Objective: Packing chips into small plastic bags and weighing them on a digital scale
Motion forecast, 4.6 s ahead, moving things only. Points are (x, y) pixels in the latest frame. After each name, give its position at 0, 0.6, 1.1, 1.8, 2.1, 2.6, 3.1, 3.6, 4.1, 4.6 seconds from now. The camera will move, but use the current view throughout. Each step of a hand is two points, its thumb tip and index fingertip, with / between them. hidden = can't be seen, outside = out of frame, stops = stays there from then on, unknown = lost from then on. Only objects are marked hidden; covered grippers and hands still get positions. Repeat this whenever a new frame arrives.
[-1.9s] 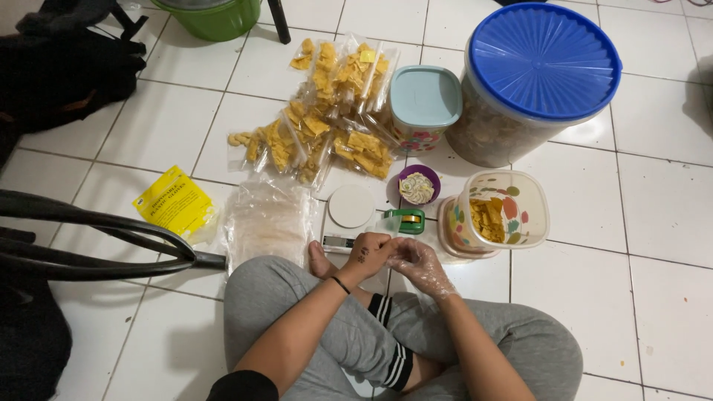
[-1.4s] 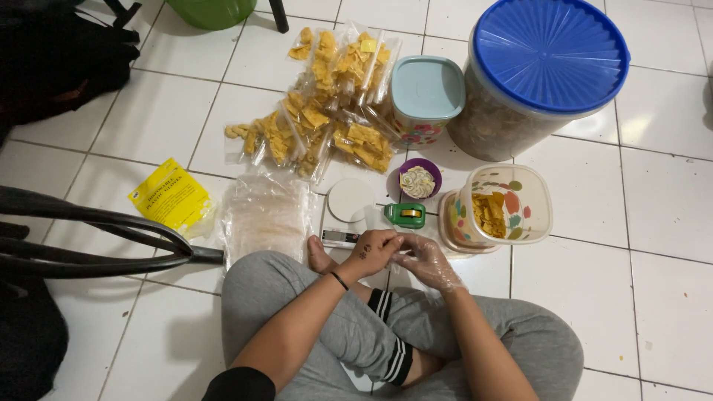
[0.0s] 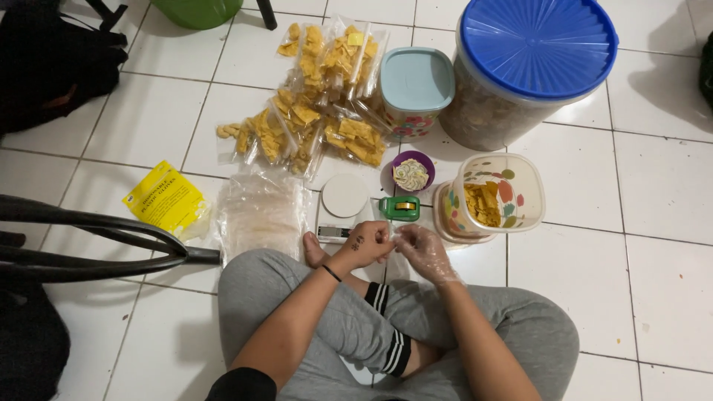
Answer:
small clear plastic bag: (396, 254) (391, 219) (389, 206) (379, 214) (379, 214) (383, 219) (390, 223) (403, 220) (403, 229) (401, 239)
left hand: (391, 246)/(384, 245) (382, 238)/(373, 242) (367, 187)/(367, 192) (367, 209)/(363, 194) (369, 210)/(361, 197) (376, 212)/(371, 202) (384, 203)/(386, 213) (377, 206)/(380, 208) (382, 211)/(388, 212) (387, 215)/(396, 214)
right hand: (397, 241)/(397, 233) (414, 242)/(414, 228) (421, 230)/(412, 225) (401, 235)/(407, 237) (399, 236)/(408, 243) (395, 245)/(380, 229) (391, 245)/(390, 211) (417, 237)/(406, 223) (416, 227)/(403, 208) (416, 226)/(385, 217)

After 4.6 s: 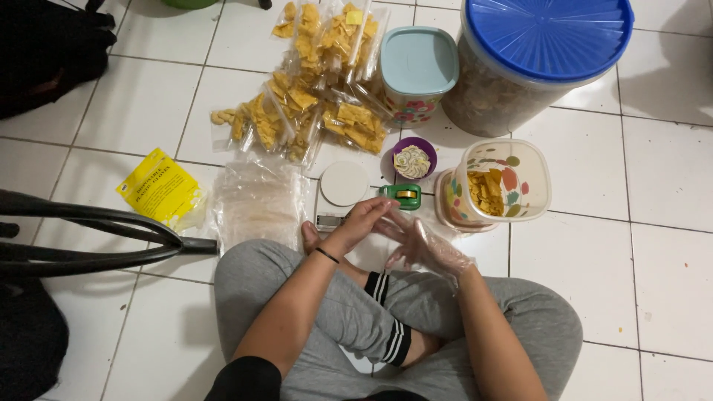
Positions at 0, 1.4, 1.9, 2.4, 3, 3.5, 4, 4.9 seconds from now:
small clear plastic bag: (401, 228) (406, 229) (406, 227) (413, 227) (388, 205) (397, 209) (396, 210) (353, 207)
left hand: (386, 203)/(396, 203) (390, 204)/(398, 202) (376, 196)/(387, 207) (383, 196)/(390, 198) (373, 193)/(379, 195) (376, 202)/(378, 200) (378, 201)/(379, 201) (379, 203)/(382, 206)
right hand: (417, 216)/(385, 206) (404, 229)/(392, 200) (414, 261)/(405, 220) (425, 262)/(424, 219) (463, 220)/(468, 198) (458, 223)/(461, 190) (458, 225)/(458, 208) (462, 215)/(461, 211)

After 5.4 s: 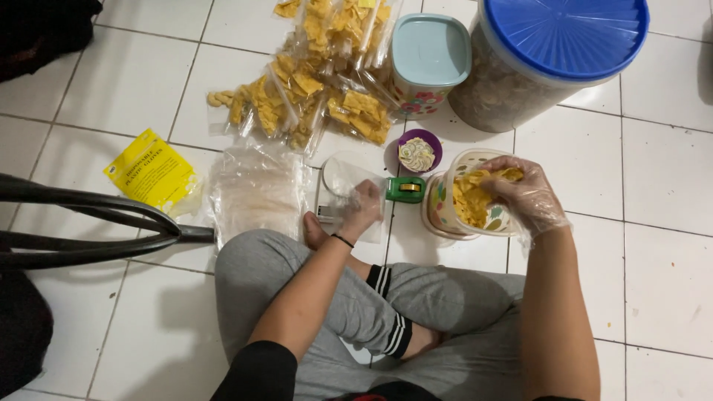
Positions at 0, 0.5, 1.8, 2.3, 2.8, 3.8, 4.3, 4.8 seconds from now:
small clear plastic bag: (356, 198) (372, 205) (384, 217) (400, 200) (401, 204) (404, 212) (434, 194) (432, 197)
handful of yellow chips: (490, 178) (447, 184) hidden hidden hidden hidden hidden hidden
handful of yellow chips: hidden hidden hidden hidden hidden hidden (482, 167) (453, 183)
left hand: (383, 198)/(378, 189) (380, 197)/(373, 196) (376, 199)/(370, 196) (399, 200)/(398, 196) (392, 191)/(395, 202) (400, 194)/(398, 209) (433, 185)/(429, 182) (429, 174)/(433, 166)
right hand: (481, 183)/(483, 167) (451, 181)/(454, 168) (393, 210)/(396, 198) (404, 205)/(405, 204) (451, 209)/(455, 183) (454, 212)/(453, 203) (484, 181)/(481, 170) (454, 202)/(451, 168)

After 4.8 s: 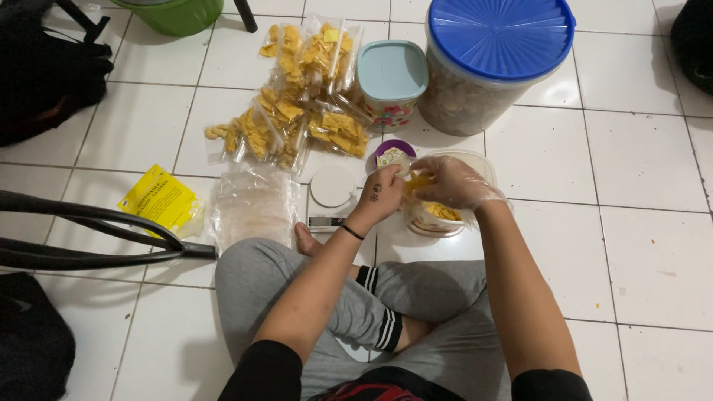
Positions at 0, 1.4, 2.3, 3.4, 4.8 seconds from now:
small clear plastic bag: (403, 198) (381, 210) (381, 207) (382, 212) (386, 213)
handful of yellow chips: (418, 182) (367, 225) (366, 221) (368, 224) (371, 226)
left hand: (397, 177)/(401, 170) (362, 194)/(366, 205) (355, 191)/(364, 201) (362, 194)/(368, 210) (368, 195)/(374, 211)
right hand: (419, 198)/(415, 169) (437, 181)/(442, 176) (438, 224)/(433, 205) (434, 232)/(438, 224) (436, 162)/(437, 157)

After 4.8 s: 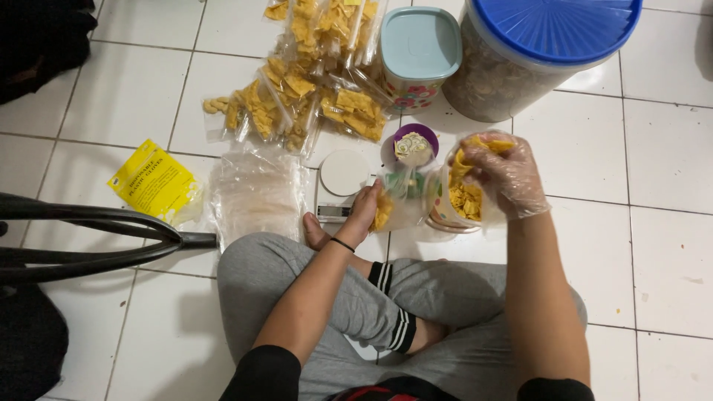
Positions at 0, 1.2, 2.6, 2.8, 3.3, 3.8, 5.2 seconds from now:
handful of yellow chips: (477, 153) (405, 182) hidden hidden hidden hidden hidden
right hand: (467, 152)/(468, 145) (427, 177)/(412, 171) (411, 181)/(405, 169) (440, 158)/(439, 163) (442, 199)/(443, 176) (448, 205)/(448, 185) (465, 178)/(469, 175)

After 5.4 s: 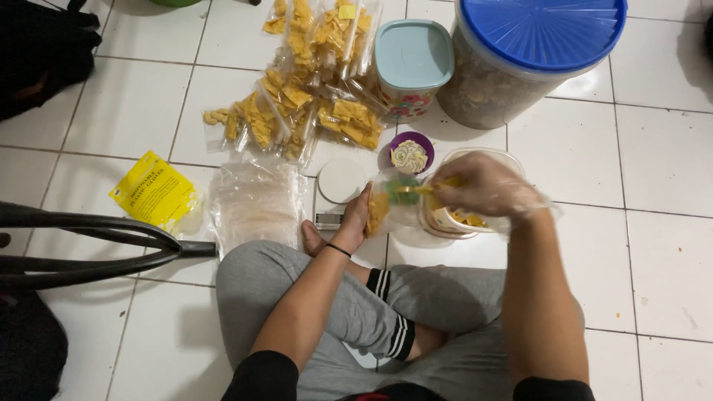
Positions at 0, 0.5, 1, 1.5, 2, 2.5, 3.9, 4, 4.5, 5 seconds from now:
small clear plastic bag: (393, 203) (384, 196) (392, 186) (399, 192) (404, 204) (371, 187) (357, 171) (357, 169) (365, 172) (476, 205)
left hand: (366, 183)/(376, 195) (364, 179)/(380, 188) (361, 182)/(376, 188) (375, 187)/(378, 193) (393, 196)/(389, 188) (346, 181)/(337, 176) (326, 162)/(324, 166) (327, 162)/(326, 166) (342, 157)/(326, 148) (457, 205)/(453, 194)
right hand: (440, 199)/(436, 186) (405, 191)/(391, 156) (365, 227)/(422, 181) (411, 187)/(406, 179) (427, 186)/(418, 176) (387, 169)/(386, 175) (383, 160)/(390, 152) (380, 162)/(387, 156) (381, 169)/(383, 170) (499, 200)/(505, 198)

